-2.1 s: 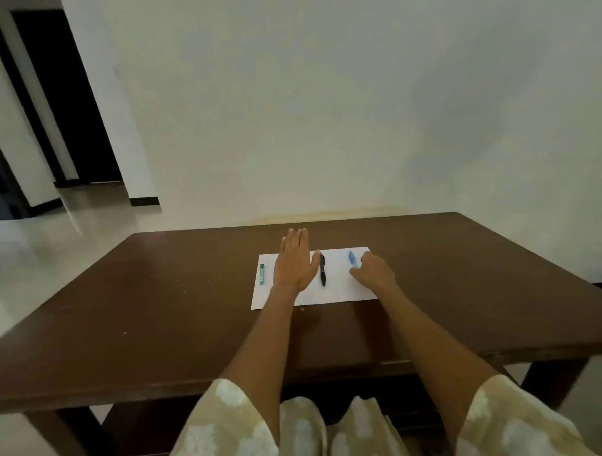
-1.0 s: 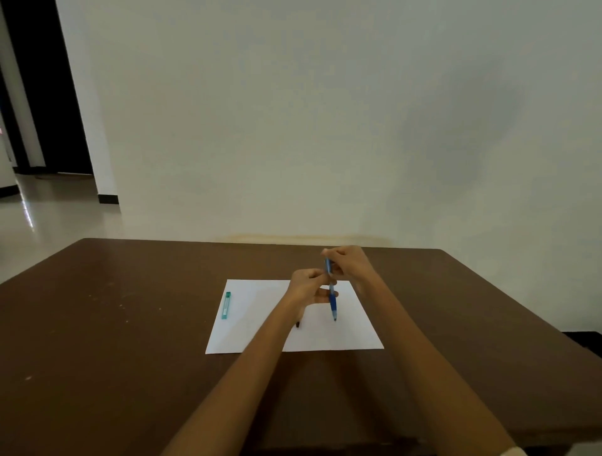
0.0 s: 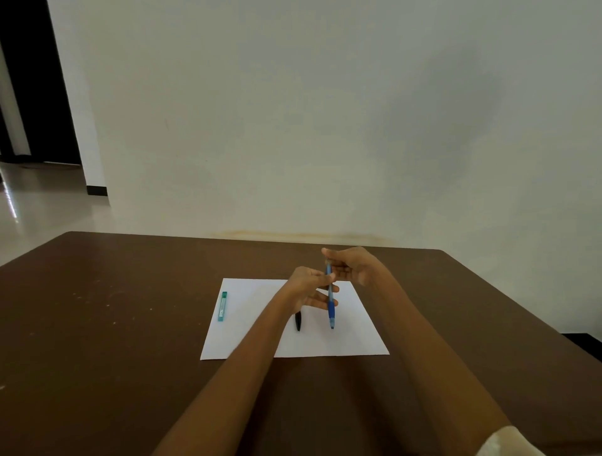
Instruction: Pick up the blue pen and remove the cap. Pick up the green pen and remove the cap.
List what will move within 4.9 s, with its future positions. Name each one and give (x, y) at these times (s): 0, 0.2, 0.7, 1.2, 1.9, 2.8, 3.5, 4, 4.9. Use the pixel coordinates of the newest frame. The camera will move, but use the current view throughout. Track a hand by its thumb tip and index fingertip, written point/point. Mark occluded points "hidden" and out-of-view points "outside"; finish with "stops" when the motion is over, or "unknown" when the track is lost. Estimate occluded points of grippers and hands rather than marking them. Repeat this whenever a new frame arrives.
blue mechanical pencil: (330, 295) (323, 296) (310, 298) (327, 307) (319, 306) (337, 318) (349, 326) stops
small translucent blue cap: (328, 261) (327, 269) (324, 287) stops
tiny dark pencil eraser: hidden (319, 264) (306, 266) (326, 273) (342, 278) hidden (340, 290) stops
left hand: (335, 275)/(334, 281) (328, 277)/(326, 283) (314, 278)/(311, 284) (334, 288)/(332, 294) (326, 287)/(322, 291) (334, 293)/(332, 302) (298, 286)/(298, 287) (231, 291)/(215, 293) (229, 287)/(226, 287)
right hand: (322, 253)/(326, 263) (328, 258)/(329, 264) (325, 285)/(327, 283) (324, 266)/(323, 273) (342, 277)/(348, 283) (332, 312)/(333, 308) (333, 302)/(344, 307) (243, 286)/(246, 289) (224, 281)/(226, 285)

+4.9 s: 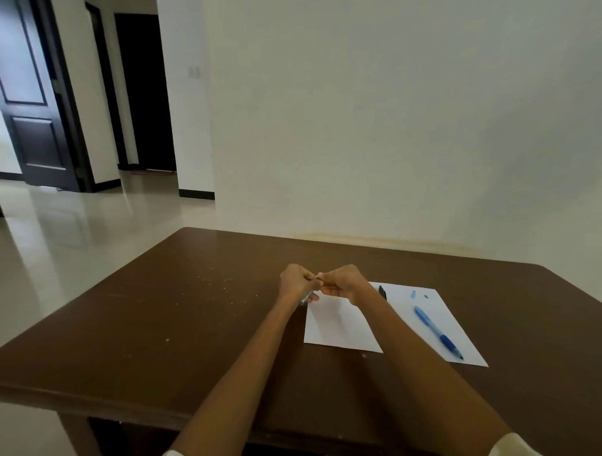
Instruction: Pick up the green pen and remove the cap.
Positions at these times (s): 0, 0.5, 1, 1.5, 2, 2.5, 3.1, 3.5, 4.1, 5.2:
green translucent lead case: (309, 295) (303, 295) (304, 294) (330, 289) (347, 283) (339, 282) (345, 280) (350, 281) (350, 281) (340, 296)
left hand: (321, 282)/(318, 283) (314, 281)/(311, 281) (314, 278)/(312, 278) (329, 273)/(327, 273) (340, 280)/(341, 284) (302, 276)/(329, 272) (321, 286)/(331, 277) (329, 301)/(330, 283) (323, 301)/(320, 283) (334, 306)/(337, 275)
right hand: (318, 276)/(318, 280) (321, 274)/(325, 276) (324, 274)/(326, 275) (326, 282)/(325, 286) (347, 282)/(346, 285) (341, 270)/(334, 277) (348, 270)/(341, 277) (352, 274)/(347, 279) (353, 275)/(349, 279) (339, 284)/(340, 290)

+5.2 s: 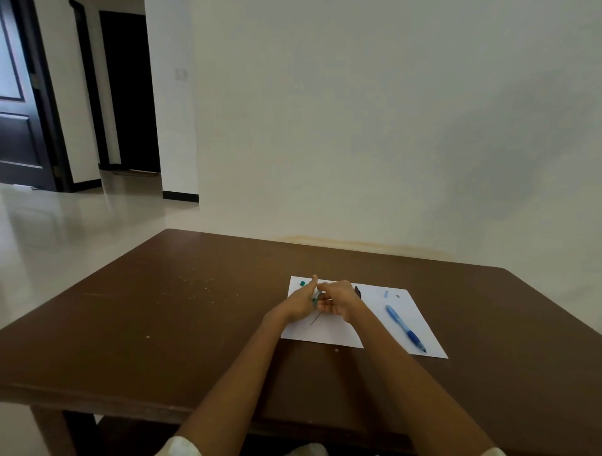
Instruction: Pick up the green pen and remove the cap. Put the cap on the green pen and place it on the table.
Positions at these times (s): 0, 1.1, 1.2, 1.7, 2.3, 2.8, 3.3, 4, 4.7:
green translucent lead case: (318, 295) (324, 297) (324, 301) (323, 301) (321, 301) (320, 302) (312, 284) (303, 278) (296, 272)
left hand: (312, 305)/(315, 275) (306, 315)/(306, 303) (306, 314)/(306, 304) (307, 314)/(305, 304) (306, 311)/(303, 296) (317, 300)/(327, 298) (315, 285)/(313, 286) (303, 279)/(303, 274) (296, 270)/(296, 265)
right hand: (317, 284)/(318, 290) (325, 285)/(328, 292) (323, 286)/(326, 294) (319, 284)/(323, 287) (303, 302)/(310, 304) (335, 278)/(335, 281) (334, 272)/(329, 272) (314, 271)/(310, 270) (301, 280)/(307, 282)

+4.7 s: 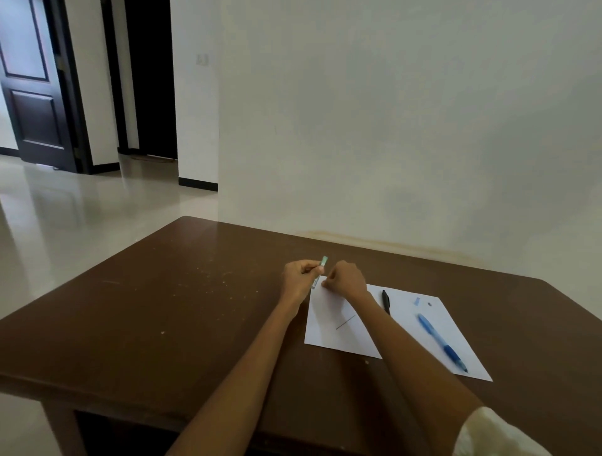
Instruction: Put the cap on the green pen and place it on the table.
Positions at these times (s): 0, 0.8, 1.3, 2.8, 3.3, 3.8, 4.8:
green translucent lead case: (320, 271) (316, 273) (316, 271) (325, 287) (322, 293) stops
small green cap: hidden (320, 264) (320, 264) (329, 274) (323, 284) stops
left hand: (320, 269)/(320, 263) (317, 272)/(314, 267) (316, 272)/(314, 267) (328, 278)/(328, 274) (317, 285)/(318, 284) (336, 312)/(340, 298) (343, 329)/(342, 308)
right hand: (324, 280)/(330, 282) (325, 258)/(324, 261) (325, 259)/(323, 263) (328, 266)/(329, 270) (320, 278)/(325, 287) (348, 295)/(351, 294) (346, 304)/(352, 305)

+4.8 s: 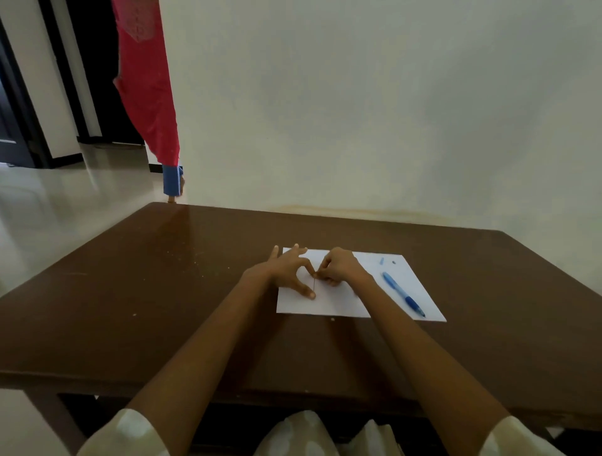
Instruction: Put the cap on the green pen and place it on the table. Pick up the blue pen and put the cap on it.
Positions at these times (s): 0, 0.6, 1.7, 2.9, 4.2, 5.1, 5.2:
blue mechanical pencil: (404, 294) (404, 294) (404, 294) (368, 259) (346, 237) (353, 239) (354, 240)
thin pencil lead: (314, 281) (316, 281) (395, 258) hidden hidden hidden hidden
left hand: (314, 295)/(313, 275) (319, 296)/(316, 277) (366, 252)/(360, 258) (380, 241)/(374, 240) (350, 235)/(343, 232) (359, 235)/(355, 234) (359, 236)/(355, 236)
right hand: (316, 271)/(322, 272) (319, 275)/(322, 276) (392, 246)/(391, 252) (411, 214)/(404, 215) (358, 228)/(353, 227) (401, 260)/(398, 262) (399, 261)/(398, 262)

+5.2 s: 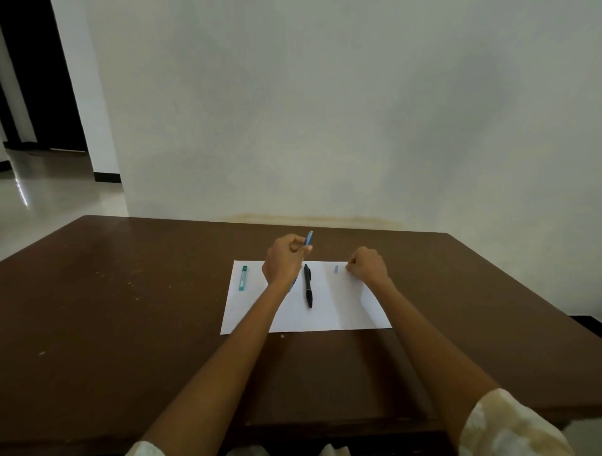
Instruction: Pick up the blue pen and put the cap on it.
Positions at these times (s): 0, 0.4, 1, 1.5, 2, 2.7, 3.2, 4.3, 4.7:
blue mechanical pencil: (305, 248) (306, 253) (300, 239) (302, 241) (303, 257) (302, 261) (302, 262) (299, 262) (321, 247)
small translucent blue cap: (336, 269) (336, 269) (336, 269) (336, 269) (336, 269) (323, 243) (314, 224) (310, 226) (333, 222)
tiny dark pencil eraser: (347, 268) (338, 258) (323, 242) (307, 225) (311, 225) (309, 226) hidden hidden hidden
left hand: (311, 243)/(307, 243) (311, 251)/(307, 251) (304, 236)/(300, 237) (306, 238)/(304, 241) (312, 238)/(310, 239) (310, 242)/(307, 243) (310, 244)/(308, 245) (308, 239)/(309, 243) (276, 243)/(295, 242)
right hand: (353, 267)/(353, 267) (344, 256)/(342, 262) (308, 221)/(304, 227) (310, 230)/(306, 227) (328, 232)/(326, 227) (330, 248)/(328, 252) (315, 220)/(313, 220) (303, 229)/(302, 241) (333, 218)/(325, 221)

